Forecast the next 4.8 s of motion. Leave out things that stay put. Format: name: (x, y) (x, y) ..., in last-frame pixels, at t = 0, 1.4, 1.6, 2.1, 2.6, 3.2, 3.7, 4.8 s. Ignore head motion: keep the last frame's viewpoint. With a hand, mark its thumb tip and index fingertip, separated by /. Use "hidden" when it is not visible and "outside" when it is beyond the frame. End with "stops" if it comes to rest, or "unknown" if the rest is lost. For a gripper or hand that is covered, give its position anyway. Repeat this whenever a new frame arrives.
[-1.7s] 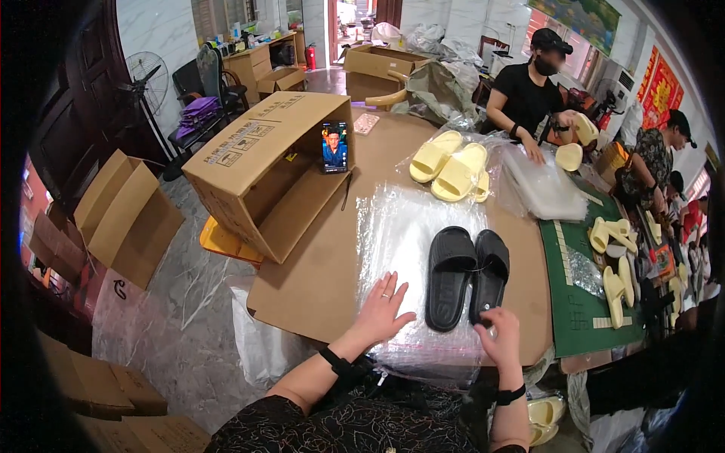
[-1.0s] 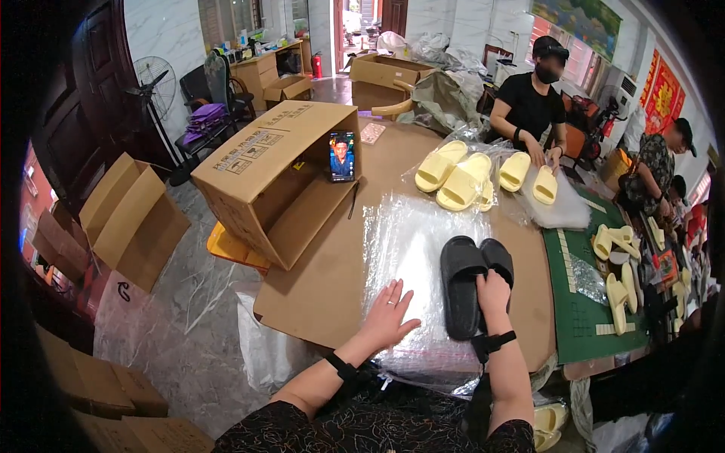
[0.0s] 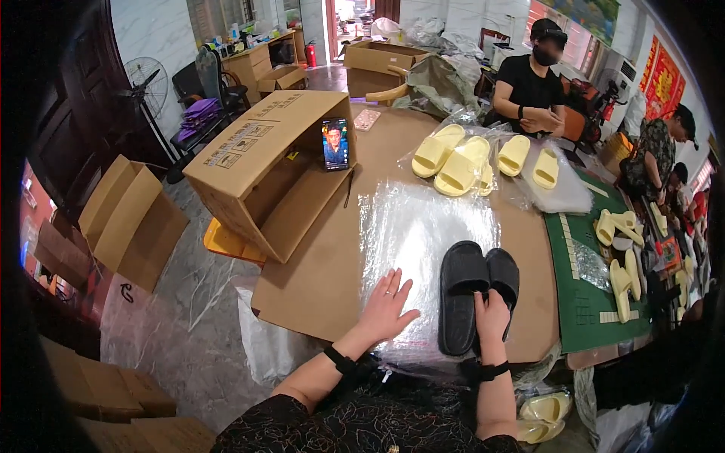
pair of black slippers: (478, 292) (517, 340) (517, 341) (507, 330) (476, 301) (473, 304) (473, 304) hidden
left hand: (416, 313)/(409, 280) (426, 342)/(433, 307) stops
right hand: (477, 294)/(487, 298) (522, 354)/(529, 344) (521, 353)/(528, 343) (513, 343)/(519, 333) (482, 310)/(491, 306) (476, 308)/(487, 302) (475, 308)/(487, 302) unknown

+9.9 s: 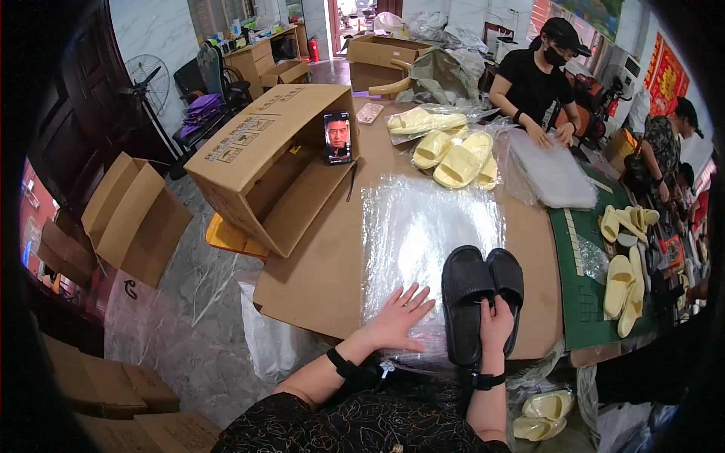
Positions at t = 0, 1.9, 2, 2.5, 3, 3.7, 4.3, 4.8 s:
pair of black slippers: (481, 298) (480, 298) (481, 299) (484, 298) (536, 331) (517, 341) (505, 340) (506, 345)
right hand: (484, 301)/(495, 297) (481, 302)/(493, 299) (481, 302)/(493, 299) (488, 301)/(494, 308) (544, 340)/(547, 332) (524, 357)/(528, 345) (512, 357)/(517, 343) (512, 360)/(517, 348)

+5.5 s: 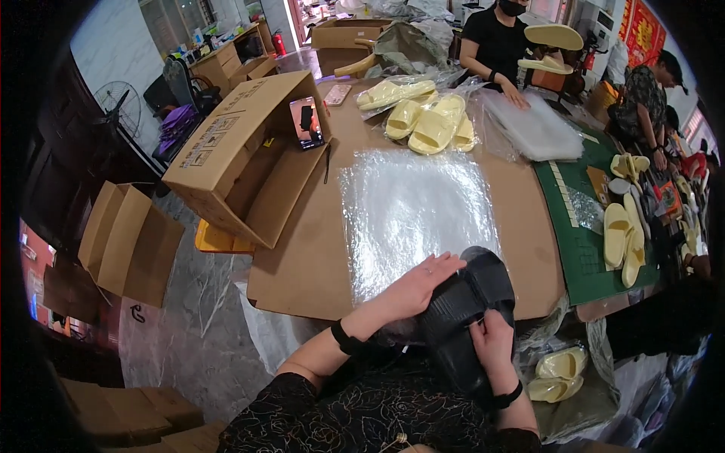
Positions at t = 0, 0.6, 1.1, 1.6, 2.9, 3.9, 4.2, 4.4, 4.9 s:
pair of black slippers: (467, 315) (452, 286) (451, 279) (455, 245) (452, 243) (463, 247) (474, 266) (537, 316) (546, 362)
clear plastic bag: (421, 247) (424, 247) (430, 254) (443, 252) (451, 254) (462, 261) (474, 280) (532, 326) (546, 366)
left hand: (431, 281)/(463, 258) (431, 291)/(466, 268) (452, 328)/(488, 310) (460, 344)/(490, 322) (412, 284)/(400, 248) (411, 282)/(396, 246) (397, 281)/(388, 244) stops
right hand: (473, 321)/(485, 326) (454, 297)/(462, 296) (460, 289)/(466, 291) (457, 239)/(469, 230) (449, 248)/(470, 244) (461, 244)/(471, 246) (478, 264)/(484, 269) (544, 327)/(547, 336) (556, 353)/(561, 356)

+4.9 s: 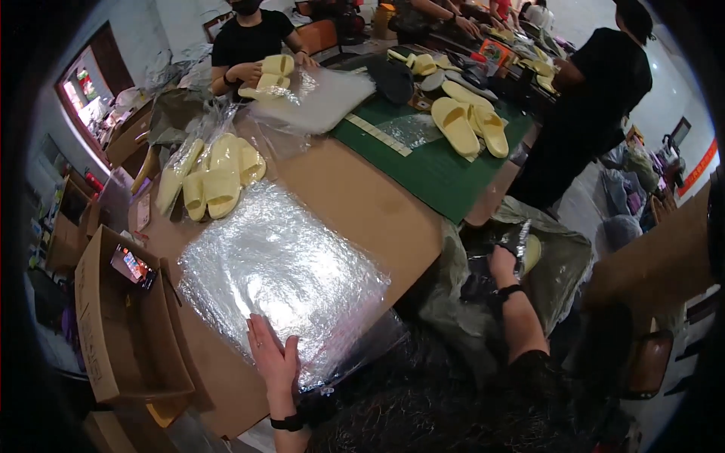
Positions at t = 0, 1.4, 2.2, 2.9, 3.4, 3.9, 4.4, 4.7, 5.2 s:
pair of yellow slippers: (470, 121) (470, 121) (312, 221) (289, 258) (277, 271) (313, 293) (309, 294) (316, 283) (370, 264)
left hand: (292, 338)/(258, 315) (300, 332)/(267, 315) (301, 330)/(267, 313) (299, 330)/(265, 312) (300, 328)/(267, 311) (300, 330)/(268, 314) (298, 329)/(267, 315) (299, 329)/(269, 313) (320, 339)/(287, 309)
right hand: (488, 256)/(495, 254) (476, 147)/(476, 149) (385, 226)/(377, 228) (296, 267)/(298, 233) (273, 268)/(278, 257) (318, 285)/(323, 277) (312, 291)/(319, 281) (320, 279)/(330, 277) (388, 261)/(391, 262)

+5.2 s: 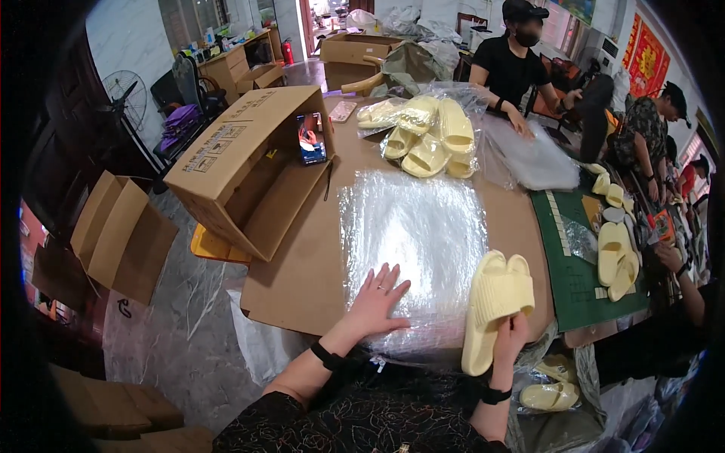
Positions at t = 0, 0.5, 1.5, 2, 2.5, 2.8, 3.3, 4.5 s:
pair of yellow slippers: (497, 306) (502, 322) (466, 339) (452, 267) (450, 268) stops
clear plastic bag: (417, 260) (416, 264) (425, 264) (443, 281) stops
left hand: (408, 323)/(409, 282) (411, 323)/(413, 285) (422, 306)/(435, 287) (440, 343)/(461, 318) (412, 306)/(407, 269) (398, 296)/(390, 263) (402, 299)/(391, 265) (391, 299)/(381, 264)
right hand: (506, 315)/(506, 317) (512, 331)/(511, 324) (464, 349)/(474, 349) (450, 270)/(458, 273) (447, 360)/(447, 346) (488, 323)/(486, 321) (438, 271)/(459, 271) (447, 265)/(453, 269)

